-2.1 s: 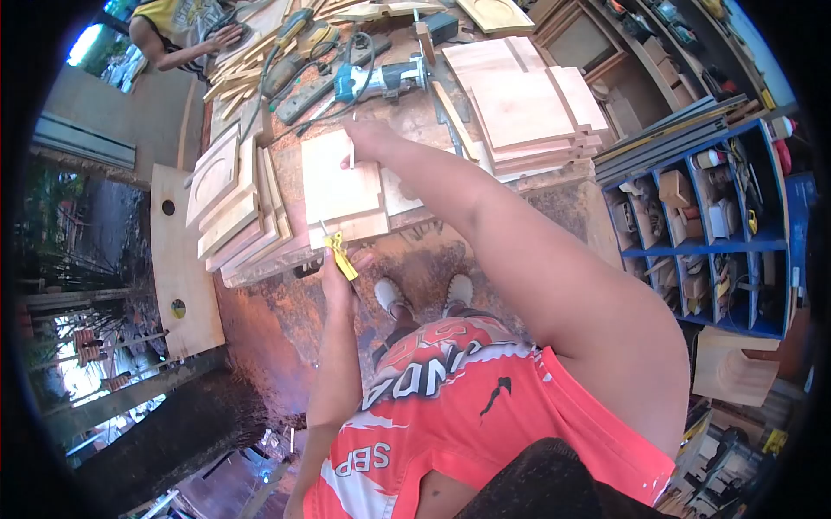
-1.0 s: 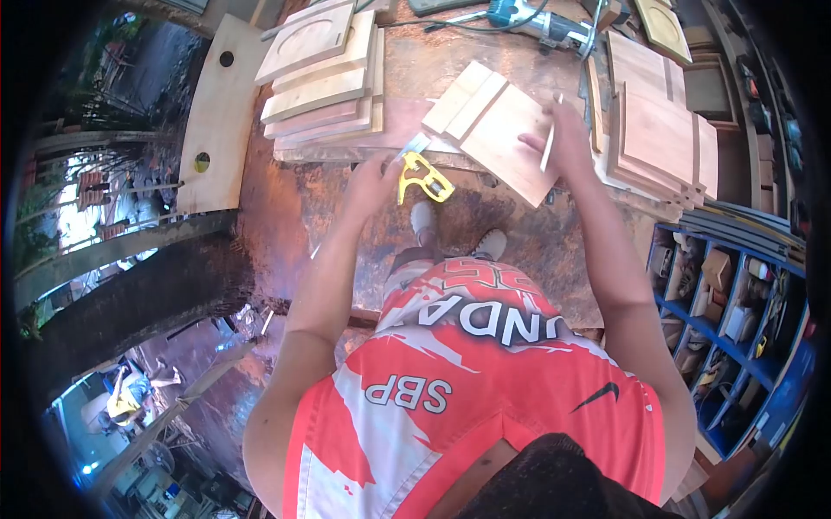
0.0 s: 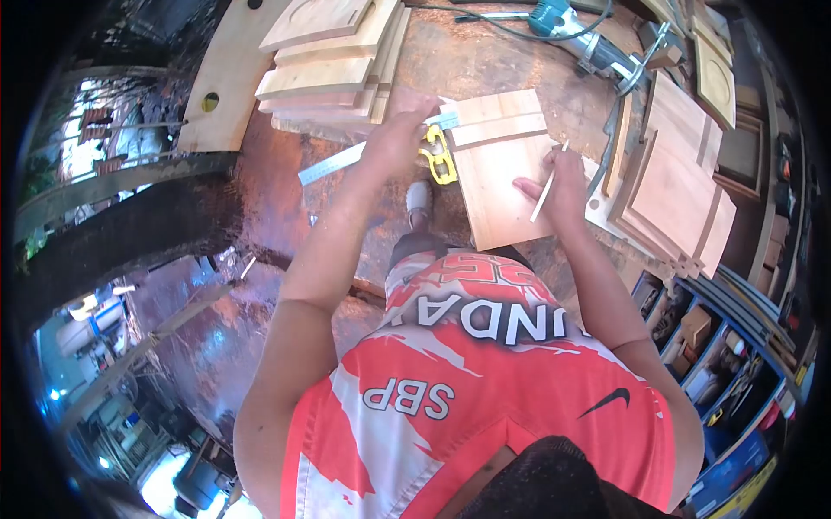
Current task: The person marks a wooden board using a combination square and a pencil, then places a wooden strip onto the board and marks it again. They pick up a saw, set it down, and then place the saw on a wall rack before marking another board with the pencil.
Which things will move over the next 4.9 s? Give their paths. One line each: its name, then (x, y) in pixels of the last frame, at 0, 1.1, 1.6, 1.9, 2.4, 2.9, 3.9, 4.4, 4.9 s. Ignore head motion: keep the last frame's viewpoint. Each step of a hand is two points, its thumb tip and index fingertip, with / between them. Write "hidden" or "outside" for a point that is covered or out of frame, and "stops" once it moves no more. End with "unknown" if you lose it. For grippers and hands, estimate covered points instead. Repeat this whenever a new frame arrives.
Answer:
grooved pale wooden board: (504, 169) (516, 193) stops
yellow combination square: (436, 152) (455, 160) (455, 162) (455, 163) (454, 163) (454, 161) (452, 151) (437, 128) (541, 113)
long wooden pencil: (548, 183) (540, 113) (533, 110) (531, 110) (530, 110) (544, 105) (531, 108) (637, 195) (599, 160)
narrow wooden strip: (618, 143) (618, 143) (618, 143) (618, 143) (618, 143) (618, 143) (618, 143) (618, 143) (636, 112)
left hand: (423, 124)/(433, 105) (446, 130)/(452, 120) (446, 130)/(454, 120) (446, 130)/(454, 119) (444, 129)/(453, 119) (446, 127)/(453, 119) (447, 118)/(455, 108) (436, 103)/(448, 100) (546, 78)/(544, 71)
right hand: (520, 179)/(551, 162) (489, 108)/(510, 121) (485, 106)/(507, 120) (486, 107)/(510, 122) (484, 109)/(509, 124) (493, 99)/(512, 116) (483, 100)/(505, 112) (611, 142)/(604, 145) (625, 144)/(629, 131)

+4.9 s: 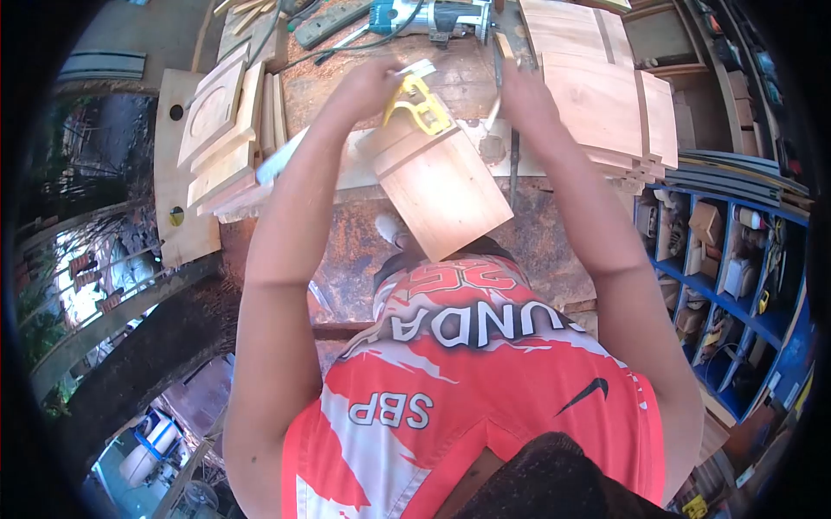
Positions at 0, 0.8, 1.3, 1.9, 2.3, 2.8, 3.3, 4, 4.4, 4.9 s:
yellow combination square: (418, 104) (447, 85) stops
long wooden pencil: (493, 114) (432, 187) (444, 108) (418, 151) (425, 149) (432, 134) (413, 117) (414, 110) stops
narrow wooden strip: (505, 49) (381, 130) (374, 73) (341, 115) (345, 114) stops
left hand: (398, 72)/(398, 67) (387, 153)/(395, 132) (322, 123)/(313, 108) (353, 117)/(350, 117) (359, 123)/(354, 116) stops
right hand: (510, 85)/(507, 71) (396, 153)/(410, 134) (395, 117)/(401, 100) (385, 125)/(386, 115) (390, 122)/(382, 112) (388, 123)/(378, 108) (376, 127)/(380, 126) stops

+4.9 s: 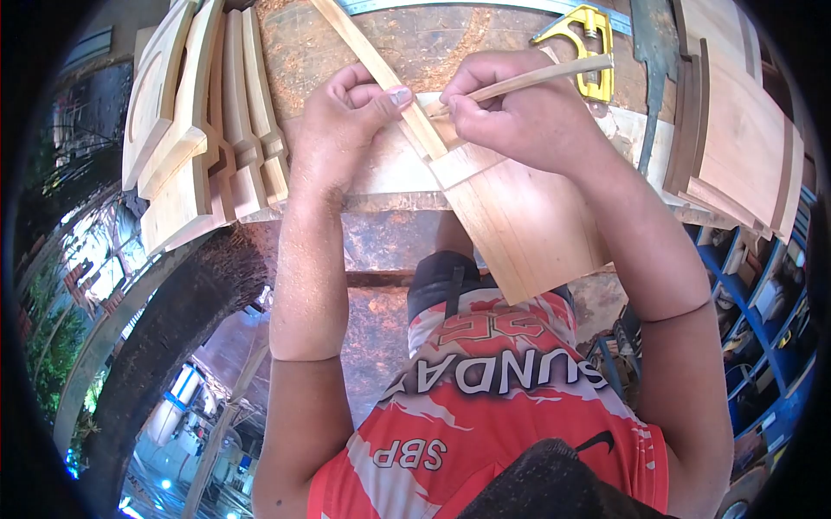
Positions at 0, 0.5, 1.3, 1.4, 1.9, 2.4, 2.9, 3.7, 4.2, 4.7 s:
grooved pale wooden board: (513, 208) (513, 208) (513, 208) (513, 208) (513, 208) (513, 208) (513, 208) (524, 193) (538, 193) (715, 247)
long wooden pencil: (530, 79) (531, 79) (524, 102) (524, 103) (495, 58) (500, 60) (492, 40) (632, 271) (609, 299) (780, 302)
narrow wooden strip: (383, 75) (385, 76) (384, 76) (385, 76) (383, 75) (377, 69) (378, 69) (310, 28) (315, 44) (315, 44)
left hand: (411, 93)/(394, 74) (411, 93)/(394, 75) (415, 89)/(399, 77) (416, 91)/(399, 78) (414, 91)/(394, 77) (415, 89)/(396, 79) (414, 89)/(397, 78) (336, 82)/(308, 51) (486, 96)/(457, 79) (622, 79)/(593, 43)
right hand: (458, 106)/(463, 102) (457, 106)/(465, 103) (449, 107)/(460, 106) (450, 115)/(461, 113) (453, 118)/(462, 117) (451, 115)/(462, 112) (440, 99)/(448, 100) (619, 223)/(650, 202) (603, 272)/(637, 272) (786, 267)/(796, 250)

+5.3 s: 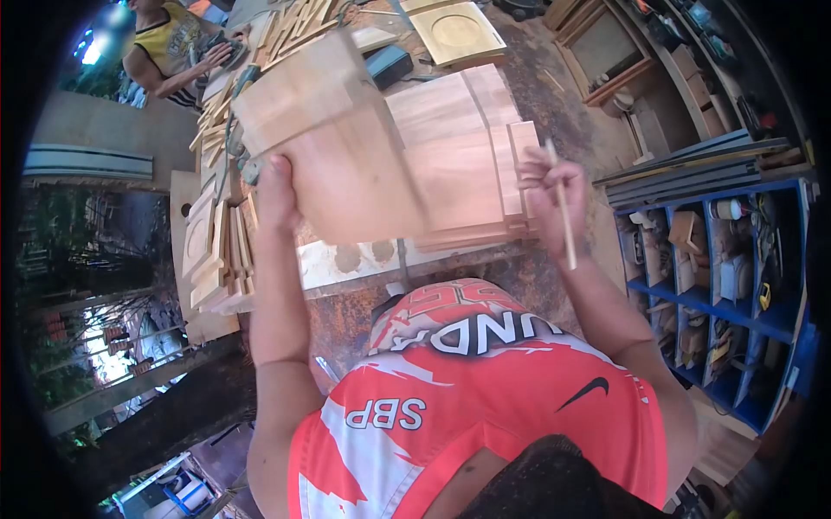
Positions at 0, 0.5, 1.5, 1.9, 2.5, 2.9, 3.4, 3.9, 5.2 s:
grooved pale wooden board: (332, 143) (478, 180) (467, 177) (459, 168) (466, 180) (465, 179) (467, 168) (452, 92) (497, 43)
long wooden pencil: (562, 205) (585, 178) (563, 192) (555, 177) (579, 197) (580, 183) (554, 191) (522, 82) (590, 71)
grooved pinkish wooden board: (448, 100) (448, 100) (448, 100) (448, 100) (448, 100) (448, 100) (448, 100) hidden (482, 75)
left hand: (282, 148)/(309, 133) (480, 156)/(477, 133) (409, 183)/(414, 178) (406, 189)/(408, 179) (415, 196)/(414, 182) (407, 189)/(411, 180) (404, 180)/(404, 170) (407, 101)/(401, 104) (406, 89)/(395, 78)
right hand: (524, 186)/(544, 166) (538, 168)/(552, 158) (543, 167)/(540, 168) (533, 158)/(534, 156) (560, 165)/(549, 167) (563, 148)/(552, 150) (523, 173)/(539, 153) (495, 77)/(505, 64) (560, 40)/(547, 40)

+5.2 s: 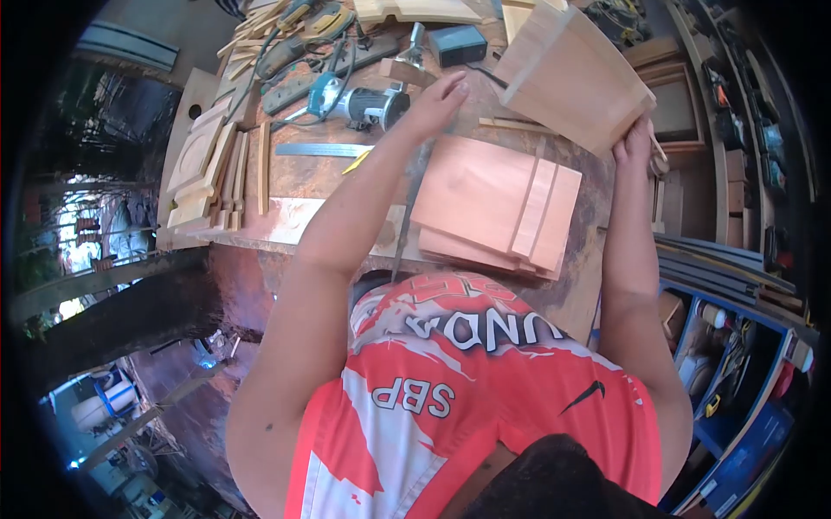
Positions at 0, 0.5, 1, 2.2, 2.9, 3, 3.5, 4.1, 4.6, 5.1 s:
grooved pale wooden board: (582, 75) (658, 135) (670, 243) (669, 258) (662, 279) (659, 281) (652, 279) (647, 290) (638, 301) (644, 283)
long wooden pencil: (657, 147) (672, 217) (661, 300) (656, 305) (645, 318) (642, 320) (638, 318) (633, 326) (626, 333) (639, 322)
grooved pinkish wooden board: (552, 97) (629, 80) (663, 187) (663, 198) (659, 222) (655, 224) (650, 223) (647, 233) (638, 245) (643, 227)
bunch of thin wood scraps: (517, 125) (517, 125) (583, 152) (586, 238) (586, 238) (586, 238) (586, 238) (586, 238) hidden hidden
slim gray chisel: (490, 75) (490, 75) (490, 75) outside hidden hidden hidden hidden hidden hidden
small flat wood offcut: hidden hidden hidden (521, 104) (521, 104) (521, 104) (600, 135) hidden hidden hidden
left hand: (478, 85)/(469, 66) (506, 125)/(524, 109) (568, 150)/(581, 137) outside (497, 121)/(506, 83) (509, 126)/(515, 88) (572, 141)/(591, 121) (592, 154)/(615, 136) (552, 167)/(588, 154) (606, 111)/(613, 103)
right hand: (644, 104)/(631, 96) (682, 177)/(668, 160) (680, 263)/(673, 243) (674, 269)/(668, 251) (664, 284)/(660, 266) (661, 286)/(656, 268) (659, 286)/(653, 266) (652, 294)/(649, 278) (644, 303)/(641, 287) (656, 286)/(651, 270)

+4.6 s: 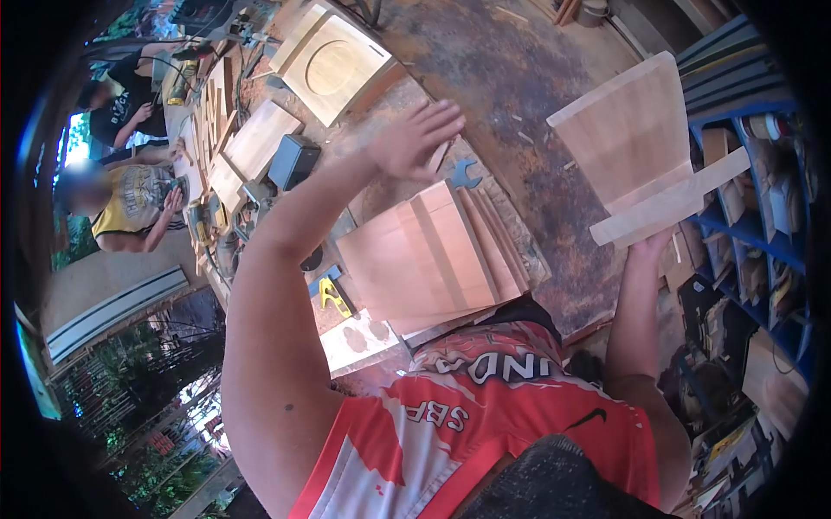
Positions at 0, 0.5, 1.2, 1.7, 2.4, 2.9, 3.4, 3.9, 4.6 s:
grooved pale wooden board: (665, 205) (652, 187) (359, 150) (379, 157) (345, 220) stops
long wooden pencil: (677, 249) (678, 234) (459, 76) (423, 77) (360, 259) (424, 410) (437, 451) (430, 452) (409, 359)
dark metal hand saw: (405, 345) (405, 345) (405, 345) (405, 345) (333, 281) (298, 367) (311, 375) (299, 429) (321, 439)
grooved pinkish wooden board: (623, 134) (605, 116) (384, 186) (402, 185) hidden hidden hidden hidden hidden
left hand: (443, 171)/(463, 117) (400, 88)/(406, 61) (284, 202)/(313, 182) (333, 206)/(347, 202) (395, 348)/(383, 343) (324, 371)/(332, 367) (340, 377)/(345, 371) (323, 421)/(328, 415) (343, 429)/(350, 423)
right hand: (676, 199)/(662, 178) (671, 175)/(654, 157) (411, 76)/(424, 83) (392, 93)/(408, 96) (326, 257)/(319, 234) (398, 402)/(398, 392) (412, 441)/(414, 436) (403, 442)/(405, 435) (399, 362)/(385, 340)

